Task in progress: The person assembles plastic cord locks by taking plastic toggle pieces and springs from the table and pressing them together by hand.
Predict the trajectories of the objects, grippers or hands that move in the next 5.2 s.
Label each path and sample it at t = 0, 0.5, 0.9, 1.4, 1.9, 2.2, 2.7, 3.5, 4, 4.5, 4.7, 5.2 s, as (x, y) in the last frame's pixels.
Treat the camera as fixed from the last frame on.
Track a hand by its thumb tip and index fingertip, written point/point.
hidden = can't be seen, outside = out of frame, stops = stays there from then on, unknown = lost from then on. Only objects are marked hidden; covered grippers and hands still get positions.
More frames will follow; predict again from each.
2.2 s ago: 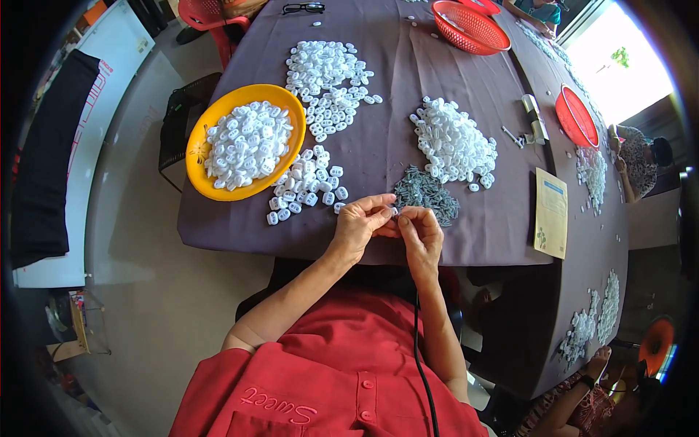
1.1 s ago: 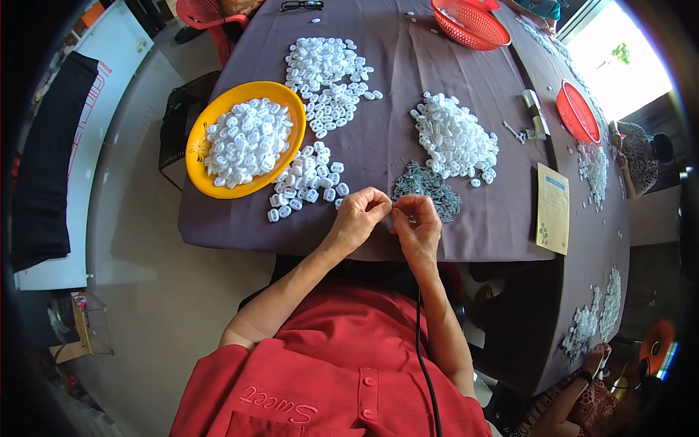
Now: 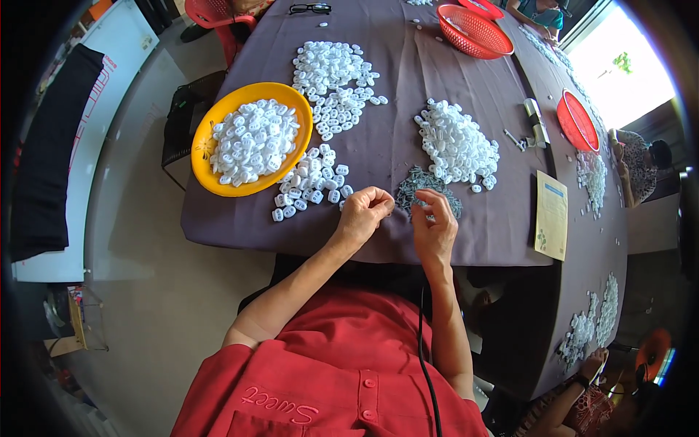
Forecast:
white plastic toggle piece: hidden hidden hidden hidden hidden hidden hidden (403, 210) (405, 211) (414, 211) (418, 209) (409, 210)
right hand: (416, 204)/(418, 195) (404, 209)/(401, 208) (402, 213)/(400, 211) (401, 214)/(396, 213) (402, 214)/(398, 208) (459, 186)/(457, 175) (450, 185)/(454, 181) (404, 214)/(404, 202) (406, 216)/(406, 202) (412, 216)/(411, 205) (415, 213)/(412, 204) (411, 211)/(404, 205)

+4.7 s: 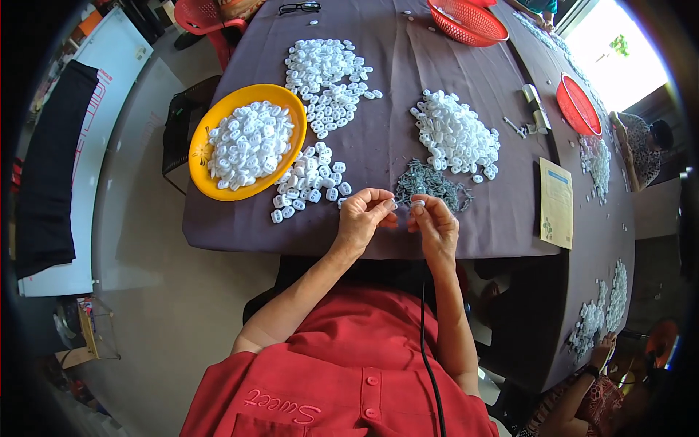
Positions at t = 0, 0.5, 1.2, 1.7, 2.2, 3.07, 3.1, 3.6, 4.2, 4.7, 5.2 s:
white plastic toggle piece: (418, 203) (409, 205) (406, 206) (404, 203) (409, 202) (406, 208) (406, 208) (403, 209) stops
left hand: (391, 199)/(392, 197) (394, 203)/(397, 202) (397, 205)/(398, 203) (398, 201)/(399, 201) (402, 198)/(403, 199) (401, 199)/(405, 206) (400, 199)/(404, 206) (397, 200)/(400, 206) stops
right hand: (415, 207)/(412, 199) (411, 205)/(403, 199) (408, 207)/(402, 197) (404, 206)/(404, 200) (404, 212)/(411, 193) (396, 212)/(403, 198) stops

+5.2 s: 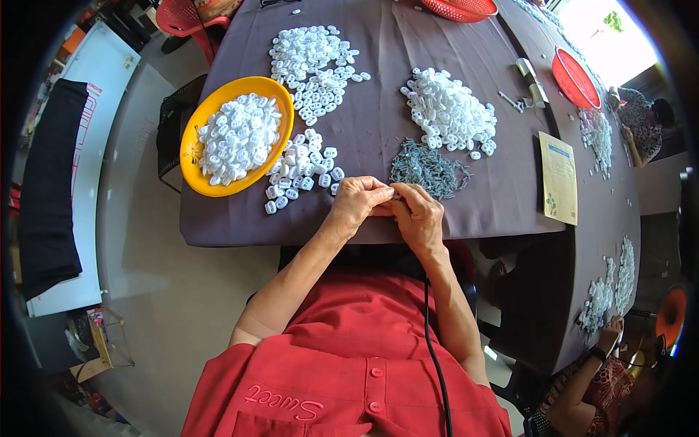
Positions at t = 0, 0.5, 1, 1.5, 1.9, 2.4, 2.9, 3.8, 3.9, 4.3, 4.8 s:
white plastic toggle piece: (394, 194) (394, 194) (393, 195) (392, 194) (390, 194) (393, 197) (368, 195) hidden hidden hidden hidden
white plastic toggle piece: (396, 195) (396, 194) (395, 194) (393, 195) (393, 195) (394, 198) (370, 195) hidden hidden hidden hidden
handful of white plastic toggle pieces: hidden hidden hidden hidden hidden hidden hidden hidden (425, 119) (423, 122) (393, 128)
left hand: (389, 188)/(393, 192) (389, 187)/(393, 192) (390, 189)/(392, 194) (388, 190)/(391, 195) (386, 187)/(388, 192) (385, 189)/(389, 194) (364, 190)/(365, 197) (392, 160)/(388, 159) (411, 151)/(412, 146) (425, 128)/(432, 124) (390, 122)/(398, 116)
right hand: (394, 199)/(395, 186) (390, 199)/(394, 182) (391, 201)/(393, 188) (390, 200)/(392, 189) (393, 205)/(398, 184) (391, 203)/(395, 187) (449, 194)/(449, 187) (461, 186)/(464, 186) (462, 188)/(465, 187) (463, 187)/(466, 186) (467, 186)/(467, 182)

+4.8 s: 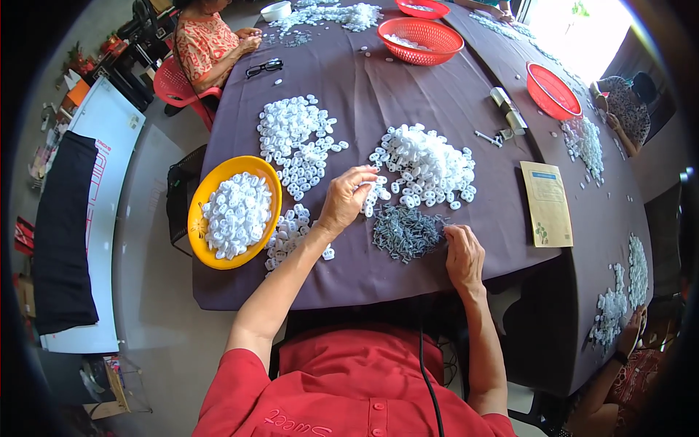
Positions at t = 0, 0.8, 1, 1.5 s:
small metal spring: (443, 227) (430, 244) (421, 252) (403, 245)
left hand: (370, 186)/(376, 179) (425, 239)/(425, 236) (418, 252)/(422, 255) (402, 244)/(405, 251)
right hand: (451, 235)/(450, 231) (437, 246)/(437, 243) (426, 253)/(426, 250) (409, 249)/(408, 245)

